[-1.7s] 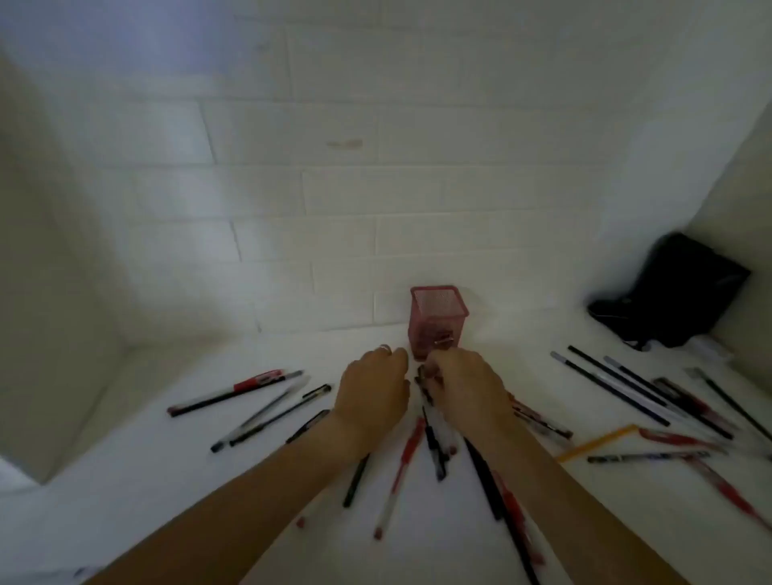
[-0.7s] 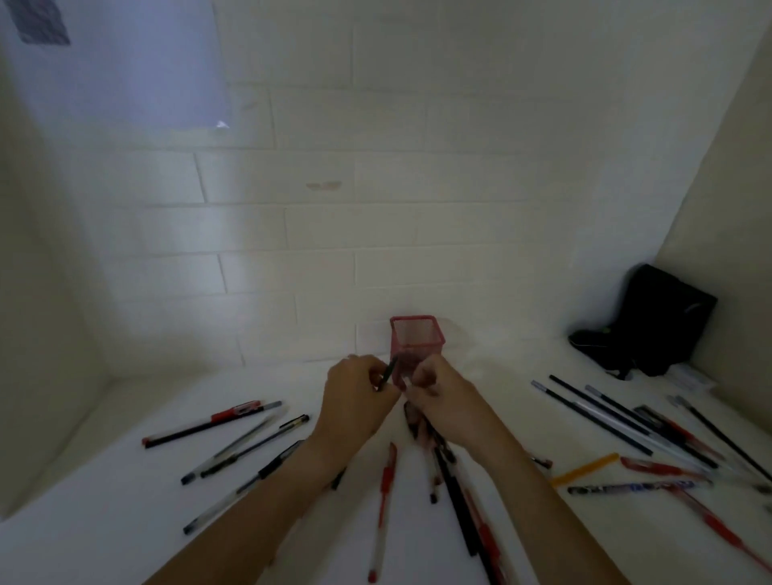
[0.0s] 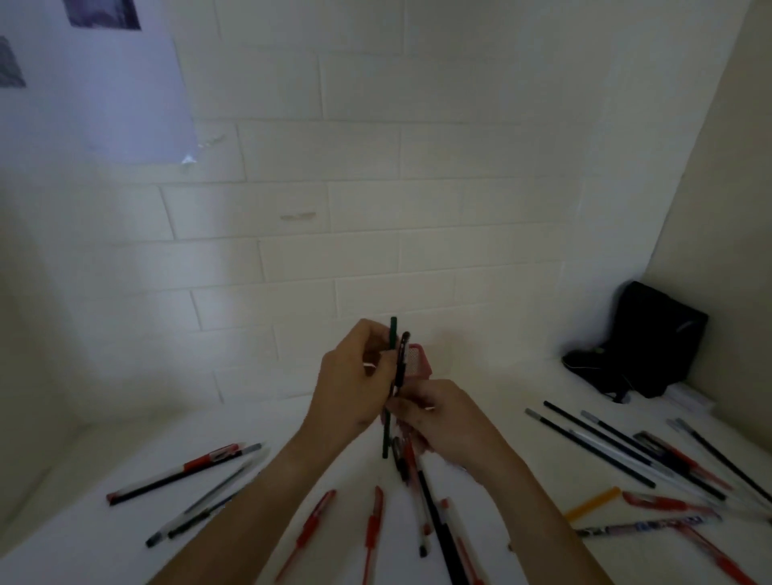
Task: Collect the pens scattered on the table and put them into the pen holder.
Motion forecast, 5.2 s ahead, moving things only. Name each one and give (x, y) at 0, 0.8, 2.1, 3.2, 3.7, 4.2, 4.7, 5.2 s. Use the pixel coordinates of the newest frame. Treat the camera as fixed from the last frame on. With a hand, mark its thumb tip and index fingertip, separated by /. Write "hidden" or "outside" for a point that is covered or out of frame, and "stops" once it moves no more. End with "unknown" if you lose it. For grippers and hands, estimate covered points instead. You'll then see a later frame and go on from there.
pink mesh pen holder: (415, 368) (403, 395) (395, 382) (399, 398) (395, 392) (397, 397) (386, 397) (386, 397)
green pencil and black pen: (394, 374) (414, 340) (388, 339) stops
pair of red gel pens: (340, 533) (340, 533) (358, 537) (423, 332) (415, 324) (408, 341) (397, 358) (397, 358)
pair of black gel pens: (203, 516) (203, 516) (203, 516) (203, 516) (203, 516) (203, 516) (141, 551) (303, 484)
left hand: (390, 349)/(395, 342) (421, 339)/(413, 332) (368, 460)/(371, 469) (434, 358)/(417, 303) (411, 349)/(406, 343) (404, 352)/(391, 348) (295, 458)/(277, 439) (314, 480)/(301, 478)
right hand: (393, 399)/(391, 418) (414, 395)/(420, 378) (376, 456)/(385, 473) (426, 306)/(425, 291) (406, 321)/(410, 315) (412, 354)/(415, 361) (392, 441)/(391, 447) (341, 482)/(343, 482)

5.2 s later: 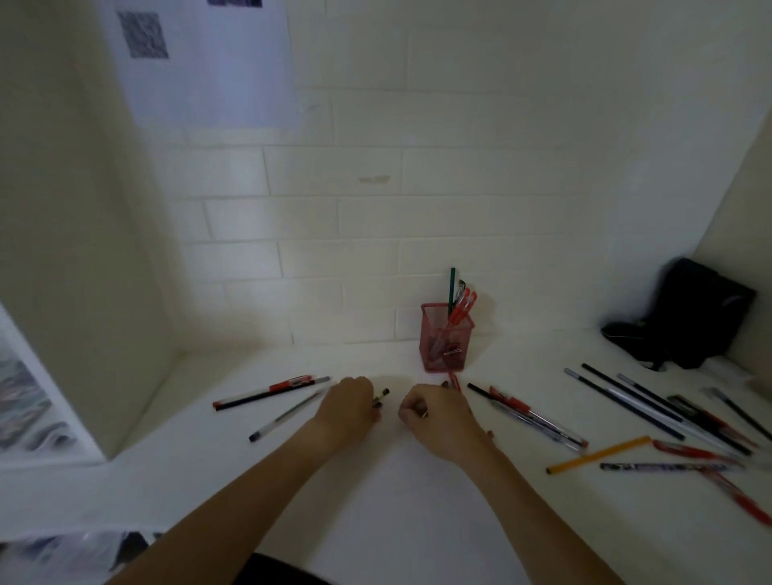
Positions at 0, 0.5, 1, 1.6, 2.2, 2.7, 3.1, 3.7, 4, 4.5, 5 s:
pair of black gel pens: (378, 400) (450, 329) (464, 292) (454, 305) (445, 312) (445, 312) (445, 312) (445, 312) (445, 312) hidden hidden
red pen and clear pen: (277, 400) (277, 400) (277, 400) (277, 400) (300, 386) (383, 386) (401, 375) (415, 400) (429, 378) (461, 282) (453, 299)
black pencil with silver end: (273, 394) (273, 394) (273, 394) (273, 394) (273, 398) hidden hidden hidden hidden (368, 403) (381, 390)
left hand: (377, 407)/(365, 405) (452, 309)/(460, 307) (450, 291)/(450, 284) (438, 307)/(439, 294) (289, 390)/(293, 378) (379, 397)/(373, 391) (397, 383)/(389, 382) (420, 387)/(424, 393) (435, 368)/(439, 366) (460, 284)/(455, 276) (440, 315)/(437, 308)
right hand: (403, 408)/(403, 409) (454, 322)/(456, 303) (468, 297)/(472, 290) (454, 312)/(468, 310) (410, 392)/(403, 391) (414, 405)/(410, 406) (428, 402)/(425, 403) (433, 378)/(424, 380) (440, 356)/(432, 358) (472, 279)/(468, 280) (459, 312)/(463, 317)

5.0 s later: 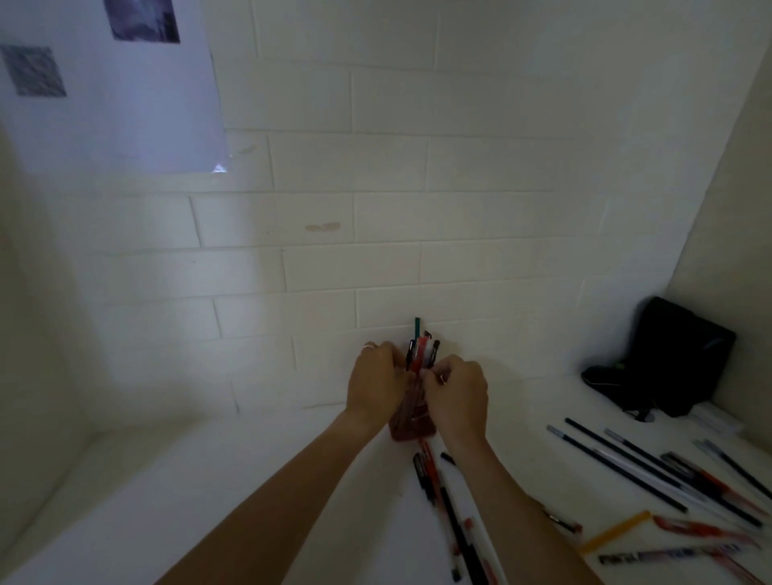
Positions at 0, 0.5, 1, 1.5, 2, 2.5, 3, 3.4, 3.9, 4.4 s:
pink mesh pen holder: (411, 410) (413, 408) (413, 408) (413, 408) (413, 408) (413, 408) (413, 408) (413, 408) (413, 408) (424, 399)
red pen and clear pen: (419, 358) (426, 378) (426, 378) hidden hidden hidden hidden hidden hidden hidden
black pencil with silver end: (336, 476) (351, 457) (395, 525) (425, 532) (406, 529) (397, 355) (404, 321) (404, 345) (403, 334) (396, 342)
red pen and black pen: (438, 504) (438, 504) (438, 504) (443, 542) (438, 503) (451, 509) (454, 349) (423, 333) (412, 349) hidden
left hand: (407, 372)/(403, 364) (342, 465)/(333, 450) (396, 476)/(384, 478) (425, 471)/(408, 471) (411, 486)/(402, 487) (397, 330)/(392, 329) (408, 315)/(406, 310) (405, 358)/(401, 351) (389, 356)/(401, 347) (427, 417)/(405, 371)
right hand: (428, 368)/(432, 374) (431, 435)/(436, 396) (438, 426)/(440, 398) (432, 493)/(439, 478) (443, 482)/(442, 471) (433, 493)/(449, 499) (446, 349)/(448, 353) (426, 337)/(430, 338) (411, 375)/(421, 372) (473, 461)/(482, 474)

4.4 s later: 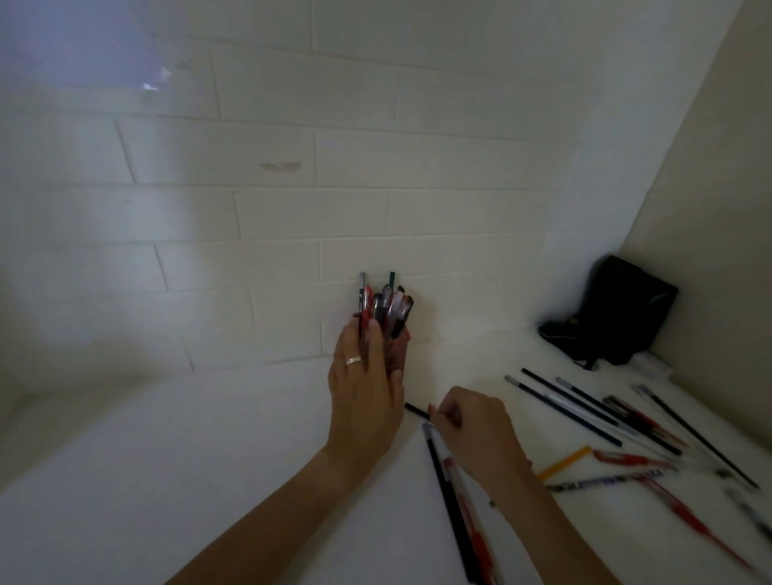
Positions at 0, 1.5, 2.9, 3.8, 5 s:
pink mesh pen holder: (388, 351) (383, 366) stops
pair of red gel pens: hidden (435, 472) (418, 329) (395, 319) (406, 328)
black pencil with silver end: (445, 492) (445, 492) (445, 492) (445, 492) (392, 524)
black pencil with silver end: (467, 543) (467, 543) (467, 543) (467, 543) (416, 562)
left hand: (391, 369)/(370, 325) (442, 503)/(430, 463) (414, 322)/(411, 317) (368, 330)/(366, 328) (395, 441)/(374, 450)
right hand: (435, 410)/(443, 421) (454, 429)/(468, 445) (415, 342)/(415, 341) (397, 323)/(410, 329) (403, 467)/(410, 479)

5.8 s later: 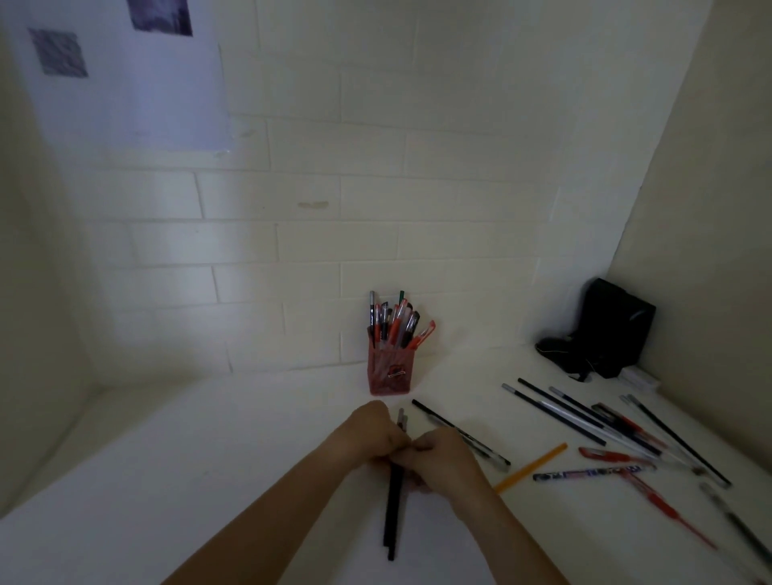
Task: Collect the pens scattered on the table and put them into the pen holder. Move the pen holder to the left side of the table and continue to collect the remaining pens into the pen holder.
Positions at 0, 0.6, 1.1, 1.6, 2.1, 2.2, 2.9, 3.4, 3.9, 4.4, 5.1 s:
pink mesh pen holder: (391, 365) (391, 365) (391, 365) (400, 361) (405, 362) (407, 361) (407, 361) (407, 361) (402, 359) (398, 359) (415, 391)
black pencil with silver end: (393, 479) (384, 294) (373, 310) (379, 309) hidden hidden hidden hidden hidden hidden hidden
black pencil with silver end: (397, 495) (425, 305) (404, 314) (408, 308) hidden hidden hidden hidden hidden hidden hidden
black pencil with white lettering: (458, 432) (458, 432) (458, 432) (458, 432) (458, 432) (458, 432) (468, 414) (396, 302) (384, 302) (381, 302) (413, 322)
translucent white pen: (468, 443) (468, 443) (468, 443) (468, 443) (447, 421) (448, 424) (510, 400) (465, 369) (445, 323) (408, 318) (424, 341)
left hand: (408, 440)/(392, 443) (387, 291)/(385, 294) (392, 332)/(371, 313) (399, 342)/(376, 314) (403, 372)/(379, 330) (411, 380)/(403, 344) (440, 408)/(448, 407) (391, 310)/(387, 310) (385, 327)/(382, 324) (399, 337)/(380, 331) (422, 385)/(395, 340)
right hand: (393, 456)/(404, 473) (424, 302)/(425, 307) (407, 323)/(428, 296) (428, 331)/(432, 311) (456, 429)/(460, 429) (459, 429)/(461, 430) (519, 381)/(510, 376) (465, 365)/(462, 357) (433, 322)/(424, 327) (402, 315)/(415, 317) (452, 350)/(446, 351)

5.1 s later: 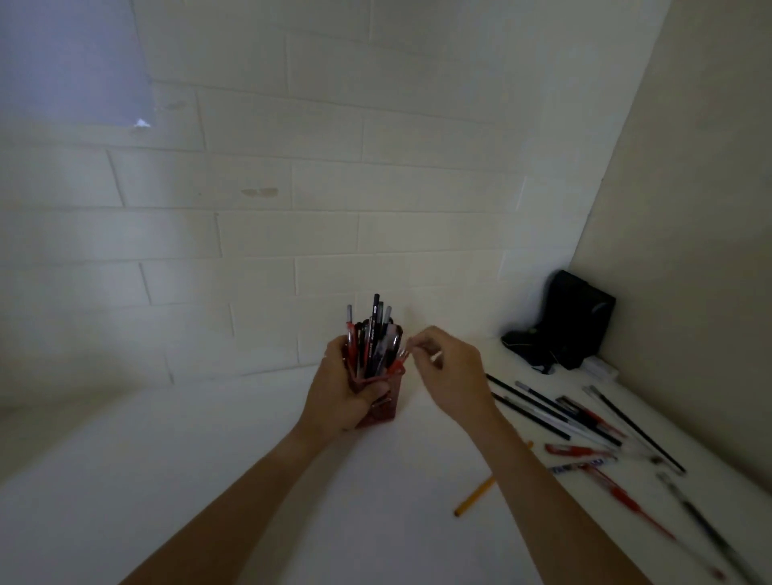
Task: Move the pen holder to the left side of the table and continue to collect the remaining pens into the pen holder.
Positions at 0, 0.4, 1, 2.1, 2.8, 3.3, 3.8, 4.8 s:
pink mesh pen holder: (376, 397) (385, 419) (394, 426) (390, 424) (384, 430) (393, 425) (412, 419) (411, 418)
black pencil with white lettering: (374, 321) (383, 334) (386, 340) (386, 335) (389, 339) (391, 342) (408, 338) (406, 337)
translucent white pen: (387, 339) (396, 355) (399, 364) hidden hidden hidden hidden hidden
yellow pencil and patterned pencil: (495, 482) (497, 491) (557, 497) (456, 332) (372, 350) (372, 358) (394, 352) (392, 352)
bunch of black pencils: (527, 409) (527, 409) (527, 409) (527, 409) (527, 409) (527, 409) (509, 402) (522, 375)
left hand: (385, 387)/(356, 339) (396, 404)/(371, 359) (398, 411)/(372, 367) (394, 408)/(373, 361) (393, 403)/(372, 363) (403, 411)/(380, 366) (414, 405)/(395, 363) (413, 406)/(392, 367)
right hand: (416, 349)/(410, 351) (499, 460)/(482, 463) (530, 473)/(536, 469) (458, 305)/(458, 306) (376, 362)/(391, 360) (486, 357)/(490, 388) (514, 406)/(511, 407) (520, 376)/(528, 379)

